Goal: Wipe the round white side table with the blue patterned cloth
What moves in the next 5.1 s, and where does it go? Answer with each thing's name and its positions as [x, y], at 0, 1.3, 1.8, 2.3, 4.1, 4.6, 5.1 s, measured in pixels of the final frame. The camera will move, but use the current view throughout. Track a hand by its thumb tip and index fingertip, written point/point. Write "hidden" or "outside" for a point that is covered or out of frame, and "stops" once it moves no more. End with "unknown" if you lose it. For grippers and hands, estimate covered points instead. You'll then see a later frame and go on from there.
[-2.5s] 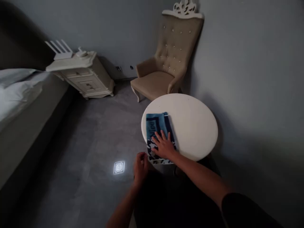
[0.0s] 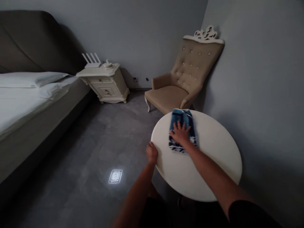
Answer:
blue patterned cloth: [182, 130] [175, 146] [198, 150] [218, 164] [220, 179] [226, 138] [224, 135]
right hand: [170, 131]/[174, 123] [163, 146]/[167, 136] [186, 152]/[188, 141] [202, 164]/[204, 152] [206, 181]/[206, 167] [216, 137]/[218, 129] [215, 132]/[217, 126]

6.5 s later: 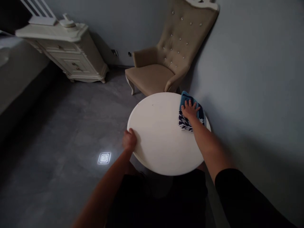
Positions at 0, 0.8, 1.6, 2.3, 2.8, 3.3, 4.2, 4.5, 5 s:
blue patterned cloth: [191, 112] [188, 143] [184, 137] [184, 133] [180, 110] [184, 156] [176, 108] [176, 112] [172, 163]
right hand: [183, 105]/[186, 101] [176, 135]/[180, 126] [173, 129]/[176, 121] [173, 125]/[177, 118] [172, 102]/[177, 98] [170, 146]/[174, 136] [167, 100]/[172, 96] [167, 105]/[172, 100] [158, 162]/[160, 148]

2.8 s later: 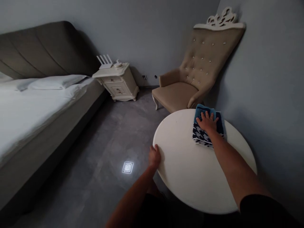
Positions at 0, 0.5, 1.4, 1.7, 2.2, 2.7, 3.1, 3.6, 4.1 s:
blue patterned cloth: [208, 126] [217, 186] [203, 124] [203, 129] [201, 191] [193, 133] [192, 126] [189, 189] [183, 145]
right hand: [197, 118]/[202, 113] [198, 169]/[202, 156] [192, 116]/[197, 111] [192, 121]/[197, 116] [184, 186]/[186, 169] [182, 125]/[187, 119] [182, 118]/[187, 113] [173, 175]/[177, 160] [171, 137]/[176, 128]

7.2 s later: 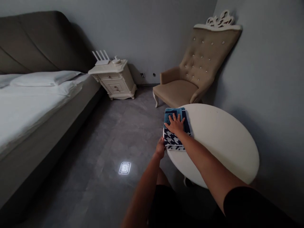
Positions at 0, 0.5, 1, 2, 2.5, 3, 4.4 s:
blue patterned cloth: [176, 129] [176, 138] [209, 166] [243, 140] [218, 166] [207, 160] [218, 141]
right hand: [165, 123]/[169, 116] [164, 131]/[168, 123] [195, 160]/[196, 146] [234, 129]/[238, 124] [203, 160]/[206, 148] [196, 154]/[196, 142] [207, 134]/[207, 126]

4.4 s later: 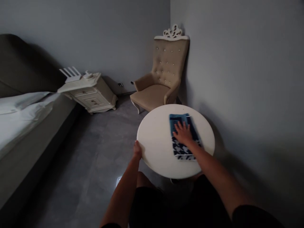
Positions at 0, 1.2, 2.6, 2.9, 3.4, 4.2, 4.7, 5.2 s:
blue patterned cloth: [184, 136] [171, 128] [182, 115] [183, 116] [150, 128] [205, 156] [202, 124] [207, 145]
right hand: [174, 132]/[175, 125] [162, 126]/[164, 119] [174, 111]/[177, 106] [176, 107]/[180, 104] [140, 126]/[141, 119] [196, 150]/[196, 141] [196, 115]/[200, 110] [198, 144]/[200, 136]

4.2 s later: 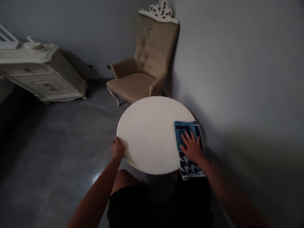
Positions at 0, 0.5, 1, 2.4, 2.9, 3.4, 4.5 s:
blue patterned cloth: [190, 149] [187, 117] [191, 138] [163, 159] [163, 160] [157, 160] [153, 105]
left hand: [116, 137]/[120, 141] [116, 137]/[121, 141] [117, 137]/[123, 140] [116, 179]/[114, 180] unknown
right hand: [181, 144]/[181, 135] [181, 109]/[185, 104] [184, 138]/[185, 129] [149, 173]/[148, 156] [148, 172]/[148, 155] [142, 176]/[141, 160] [143, 98]/[148, 98]

